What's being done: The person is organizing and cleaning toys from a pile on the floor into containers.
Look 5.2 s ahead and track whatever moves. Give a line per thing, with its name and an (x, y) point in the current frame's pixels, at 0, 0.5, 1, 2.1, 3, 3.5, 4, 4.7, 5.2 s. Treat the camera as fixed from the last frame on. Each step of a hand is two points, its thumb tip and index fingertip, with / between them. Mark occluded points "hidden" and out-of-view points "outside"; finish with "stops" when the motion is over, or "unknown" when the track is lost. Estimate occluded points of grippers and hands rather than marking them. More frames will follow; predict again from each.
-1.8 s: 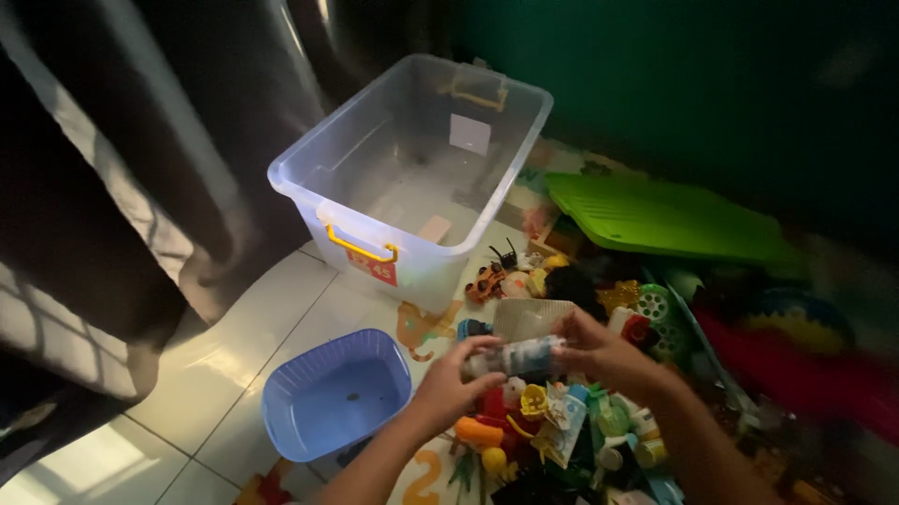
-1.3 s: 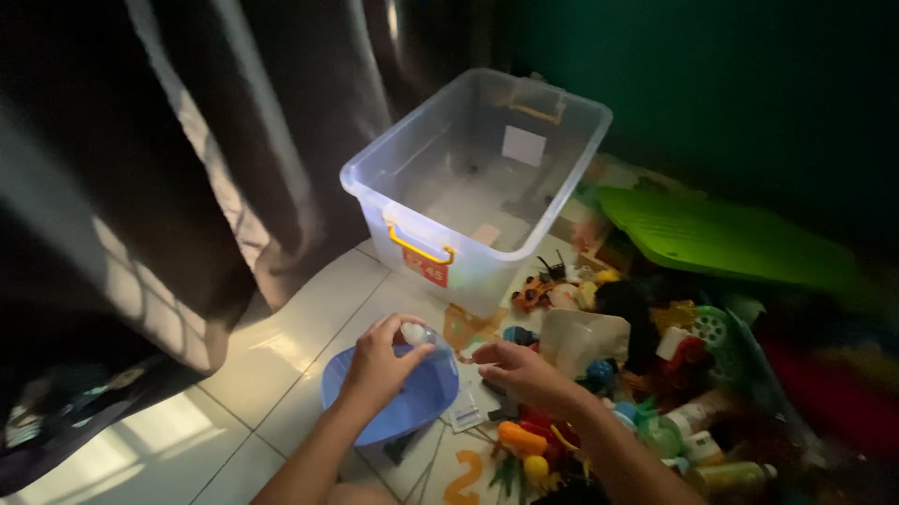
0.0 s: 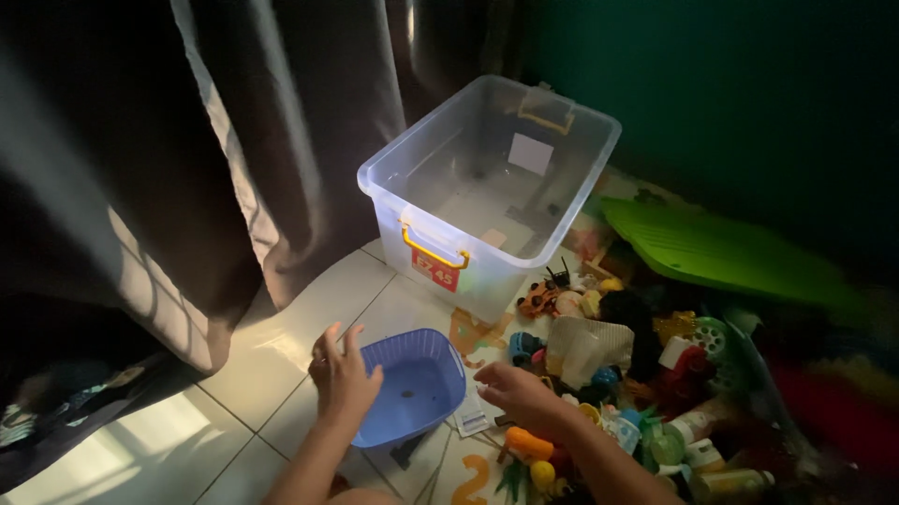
clear bottle with white cap: (332, 359) (346, 373) stops
white and blue tube: (616, 448) (616, 448) (616, 448) (600, 420) (427, 349) (377, 362) (382, 358) (374, 358) (374, 358)
yellow toy scissors: hidden hidden hidden (573, 404) (480, 394) stops
left hand: (378, 368)/(357, 326) (489, 395)/(488, 357) (538, 422)/(529, 389) (571, 429)/(573, 377) (429, 345)/(419, 337) (376, 354)/(371, 346) (372, 359)/(370, 342) (486, 385)/(487, 357) (608, 438)/(609, 396)
right hand: (480, 391)/(478, 384) (533, 399)/(527, 392) (610, 414)/(600, 397) (619, 438)/(598, 405) (467, 385)/(457, 362) (475, 390)/(468, 380) (485, 396)/(479, 388) (561, 389)/(559, 388) (675, 439)/(701, 416)

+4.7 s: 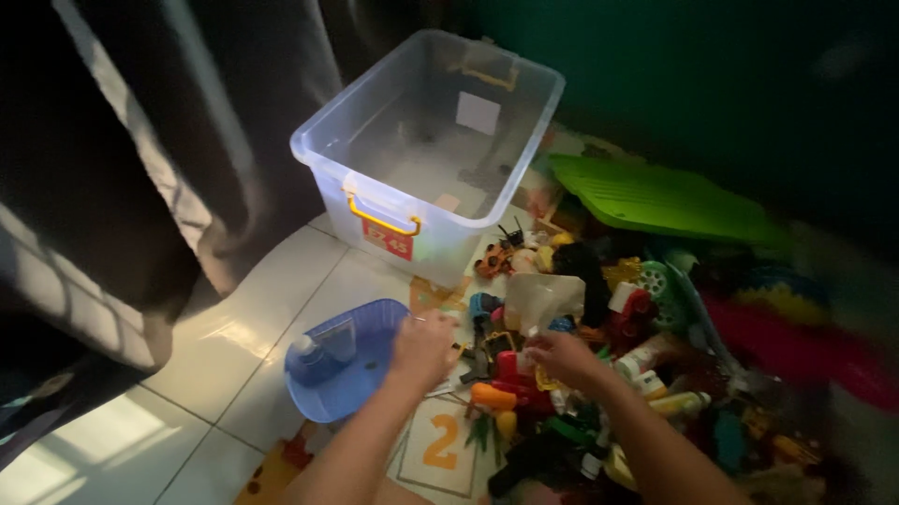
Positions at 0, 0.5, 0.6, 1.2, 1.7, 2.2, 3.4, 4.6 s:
bottle with orange cap: hidden hidden hidden hidden (467, 318) (379, 348) (294, 324) (294, 324)
orange and white tube: (641, 359) (641, 359) (641, 359) (641, 359) (641, 359) (641, 359) (641, 359) (655, 314)
left hand: (456, 354)/(454, 326) (576, 391)/(575, 351) (584, 392)/(582, 351) (584, 390)/(581, 346) (451, 342)/(456, 297) (342, 342)/(346, 314) (530, 348)/(531, 319) (615, 352)/(613, 322)
right hand: (529, 349)/(528, 349) (638, 384)/(660, 360) (640, 392)/(656, 371) (630, 377)/(660, 350) (455, 337)/(466, 302) (386, 368)/(393, 339) (559, 349)/(559, 317) (614, 337)/(655, 338)

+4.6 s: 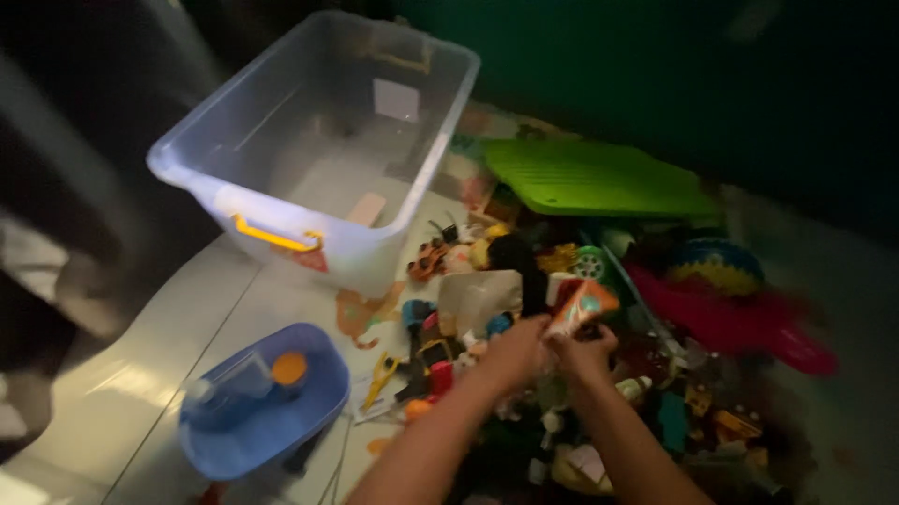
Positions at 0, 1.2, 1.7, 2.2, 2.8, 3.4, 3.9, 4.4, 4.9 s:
blue plastic basket: (265, 400) (265, 400) (265, 407) (200, 402) (158, 401) stops
orange and white tube: (579, 310) (302, 355) (179, 336) stops
green bottle with green cap: (548, 386) (548, 386) (548, 386) (548, 386) (548, 386) (530, 378) (494, 371) (245, 347) (233, 361)
left hand: (546, 352)/(544, 320) (293, 360)/(298, 338) (249, 348)/(252, 354) (165, 359)/(173, 356) (251, 305)/(256, 287) (518, 406)/(516, 381) (484, 390)/(488, 348) (267, 355)/(250, 334) (249, 370)/(228, 359)
right hand: (548, 333)/(591, 329) (314, 370)/(325, 341) (341, 368)/(343, 350) (279, 387)/(268, 352) (353, 365)/(344, 358) (543, 389)/(536, 362) (496, 384)/(499, 362) (307, 367)/(297, 344) (252, 406)/(232, 374)

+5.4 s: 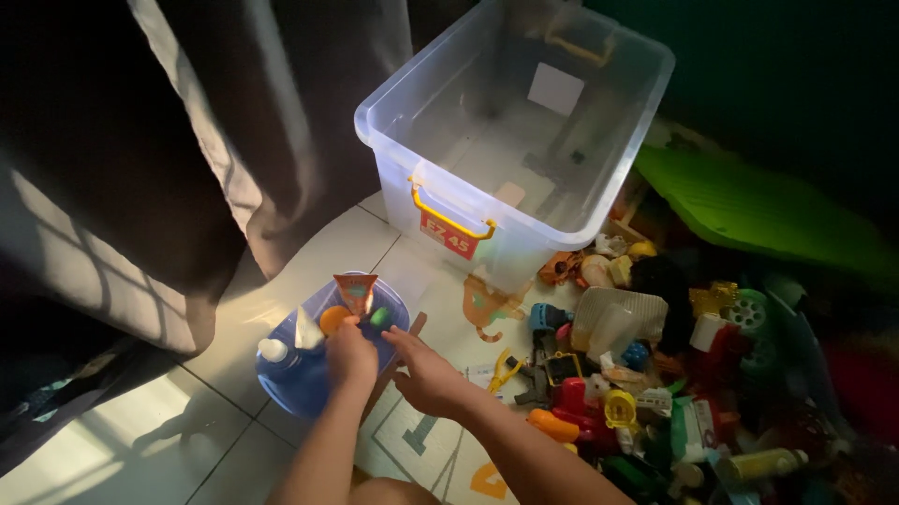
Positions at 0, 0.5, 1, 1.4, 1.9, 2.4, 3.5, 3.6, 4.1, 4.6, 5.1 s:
yellow spray bottle: (761, 464) (761, 464) (761, 464) (671, 426) (550, 375) (418, 320) (364, 315) stops
small dark bottle with cream cap: (686, 473) (686, 473) (686, 473) (686, 473) hidden hidden hidden hidden hidden hidden (671, 434)
left hand: (361, 336)/(356, 320) (486, 322)/(482, 305) (633, 410)/(645, 380) (628, 432)/(629, 404) (555, 398)/(554, 346) (421, 346)/(404, 321) (381, 336)/(366, 332) (388, 334)/(373, 324) (534, 340)/(520, 312) (634, 413)/(624, 369) (634, 438)/(625, 400)
right hand: (398, 380)/(385, 334) (510, 364)/(502, 321) (685, 424)/(680, 394) (713, 446)/(719, 433) (553, 366)/(563, 339) (410, 334)/(425, 308) (405, 353)/(396, 329) (430, 356)/(418, 332) (576, 360)/(564, 354) (686, 436)/(666, 413) (674, 453)/(671, 438)

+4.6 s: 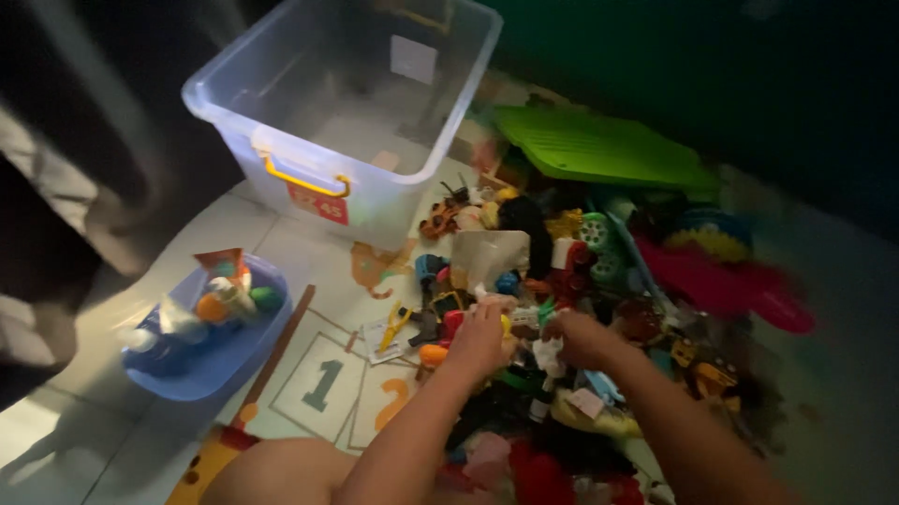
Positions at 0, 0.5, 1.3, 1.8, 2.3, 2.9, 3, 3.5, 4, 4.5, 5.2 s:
small dark bottle with cream cap: hidden (549, 354) (242, 317) (240, 325) (237, 325) stops
light blue and white combs: (601, 386) (601, 386) (601, 386) (601, 386) (601, 386) (601, 386) (601, 386) (589, 353) (588, 357) (501, 291) (477, 271)
left hand: (514, 342)/(503, 306) (516, 363)/(508, 333) (263, 315)/(227, 311) (257, 329)/(228, 325) (298, 300)/(286, 279) (533, 347)/(517, 310) (545, 359)/(531, 326) (546, 377)/(537, 349) (545, 373)/(537, 352) (483, 288)/(507, 306) (484, 293)/(482, 283)
right hand: (562, 353)/(546, 338) (555, 369)/(553, 359) (312, 311)/(307, 300) (358, 322)/(355, 314) (398, 315)/(396, 307) (570, 334)/(568, 333) (594, 359)/(592, 356) (588, 354)/(593, 343) (597, 364)/(592, 350) (502, 325)/(494, 303) (486, 279)/(484, 277)

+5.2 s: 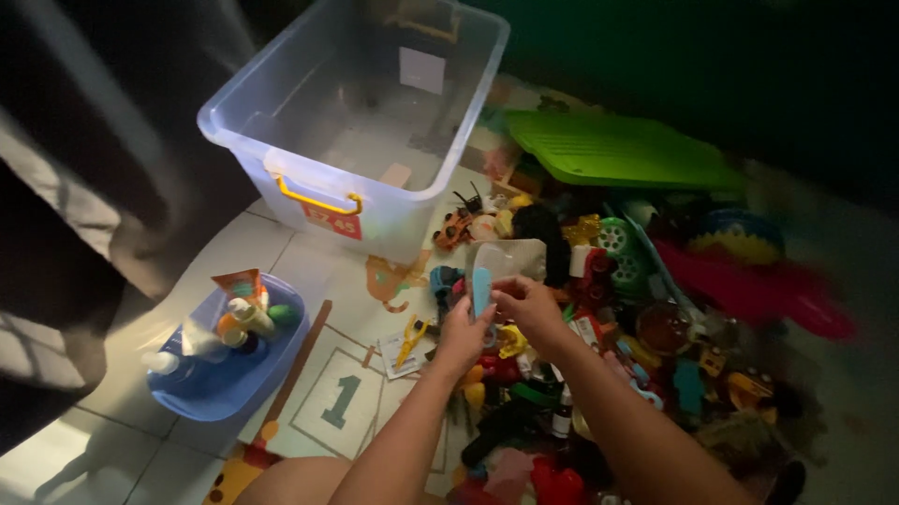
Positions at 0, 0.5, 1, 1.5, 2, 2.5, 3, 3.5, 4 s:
light blue and white combs: (482, 286) (539, 305) (582, 337) (565, 326) (478, 310) (272, 327) (282, 336) (282, 349) (288, 358)
left hand: (494, 305)/(491, 294) (529, 324)/(537, 324) (575, 358)/(573, 351) (545, 330)/(559, 343) (468, 334)/(472, 330) (270, 343)/(261, 330) (276, 361)/(265, 342) (282, 376)/(279, 356) (263, 386)/(267, 380)
right hand: (494, 291)/(493, 289) (603, 361)/(599, 359) (613, 377)/(616, 375) (574, 328)/(571, 331) (484, 324)/(486, 319) (426, 335)/(420, 333) (347, 337)/(340, 333) (313, 366)/(290, 348) (313, 371)/(294, 366)

